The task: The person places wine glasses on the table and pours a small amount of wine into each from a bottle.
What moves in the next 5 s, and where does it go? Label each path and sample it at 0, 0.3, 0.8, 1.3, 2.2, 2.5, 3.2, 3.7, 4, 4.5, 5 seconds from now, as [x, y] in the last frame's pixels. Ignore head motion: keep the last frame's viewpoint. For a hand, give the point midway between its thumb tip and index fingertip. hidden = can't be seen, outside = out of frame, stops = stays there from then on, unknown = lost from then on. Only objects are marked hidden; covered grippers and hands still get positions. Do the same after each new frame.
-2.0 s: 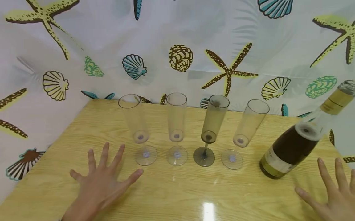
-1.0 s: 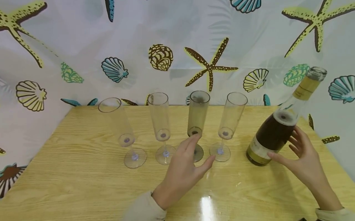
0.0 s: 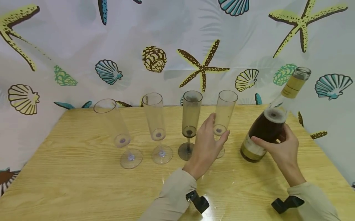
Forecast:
wine bottle with gold foil neck: [271, 122] [271, 123] [271, 122] [280, 116] [294, 124] [292, 126] [290, 127] stops
clear champagne flute: [221, 124] [222, 124] [222, 124] [221, 124] [205, 142] [197, 147] [193, 151] stops
left hand: [209, 120] [209, 119] [209, 118] [209, 118] [196, 135] [189, 140] [184, 143] stops
right hand: [244, 127] [245, 128] [252, 126] [261, 120] [277, 123] [275, 125] [276, 125] stops

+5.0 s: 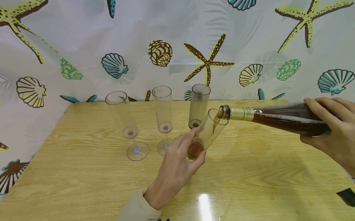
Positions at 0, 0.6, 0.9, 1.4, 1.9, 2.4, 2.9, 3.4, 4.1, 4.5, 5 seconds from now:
wine bottle with gold foil neck: [294, 118] [293, 117] [291, 117] [292, 117] [291, 117] [287, 119] [288, 123] [308, 139] [305, 142] [305, 139] [306, 138]
clear champagne flute: [199, 144] [200, 143] [199, 144] [200, 144] [200, 144] [200, 143] [212, 136] [228, 124] [231, 120] stops
left hand: [190, 137] [190, 137] [190, 137] [190, 137] [189, 137] [190, 137] [200, 131] [216, 118] [219, 115] [219, 116] [195, 118]
right hand: [284, 116] [283, 115] [281, 115] [283, 115] [282, 116] [275, 119] [266, 123] [272, 135] [269, 139] [271, 136] [271, 134]

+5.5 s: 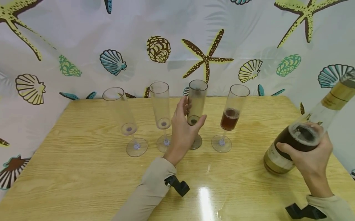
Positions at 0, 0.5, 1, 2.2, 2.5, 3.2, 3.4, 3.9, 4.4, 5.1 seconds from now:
wine bottle with gold foil neck: [303, 134] [303, 134] [302, 134] [289, 134] [286, 131] [281, 123] [281, 123] [283, 123] [285, 121] [285, 120]
smoky gray champagne flute: [194, 115] [194, 115] [194, 115] [190, 134] [187, 136] [185, 140] [186, 140] [188, 142] stops
left hand: [186, 106] [186, 106] [186, 106] [186, 125] [183, 129] [181, 131] [182, 131] [184, 132] stops
right hand: [269, 130] [268, 131] [269, 131] [264, 131] [262, 129] [259, 121] [259, 120] [261, 122] stops

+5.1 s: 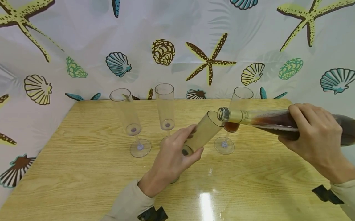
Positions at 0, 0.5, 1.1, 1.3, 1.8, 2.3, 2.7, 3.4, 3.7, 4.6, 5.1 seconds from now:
smoky gray champagne flute: [193, 143] [192, 143] [191, 143] [191, 143] [191, 143] [191, 144] [191, 143] [192, 143] [193, 143] [195, 139] [199, 124]
left hand: [188, 134] [187, 135] [187, 134] [187, 134] [187, 135] [187, 135] [187, 135] [187, 135] [187, 135] [189, 132] [191, 118]

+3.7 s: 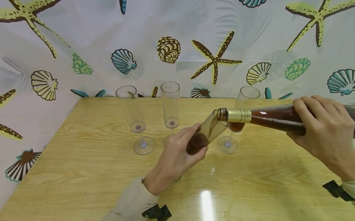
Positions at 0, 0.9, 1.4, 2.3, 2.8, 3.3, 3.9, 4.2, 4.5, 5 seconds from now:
wine bottle with gold foil neck: [294, 118] [289, 120] [293, 125] [293, 131] [291, 134] stops
smoky gray champagne flute: [198, 142] [200, 138] [204, 123] [205, 119] stops
clear champagne flute: [171, 117] [171, 117] [171, 117] [171, 117] [171, 117] [171, 117] [171, 117] [171, 117] [171, 113] [182, 130]
left hand: [192, 133] [194, 131] [196, 117] [197, 112] [180, 109] [162, 106] [165, 113] [165, 113] [165, 110] [175, 126]
right hand: [272, 116] [266, 119] [269, 123] [268, 129] [267, 131] stops

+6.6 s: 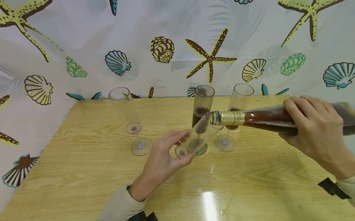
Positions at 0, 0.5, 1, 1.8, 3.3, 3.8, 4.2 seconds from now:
wine bottle with gold foil neck: [283, 118] [282, 117] [282, 116] [281, 116] [282, 126] [291, 133] [293, 134]
clear champagne flute: [189, 144] [187, 144] [187, 144] [187, 143] [183, 133] [176, 122] [170, 120]
left hand: [182, 140] [181, 139] [180, 139] [180, 139] [175, 128] [167, 119] [162, 116]
right hand: [264, 116] [264, 114] [265, 113] [263, 114] [256, 128] [258, 135] [258, 136]

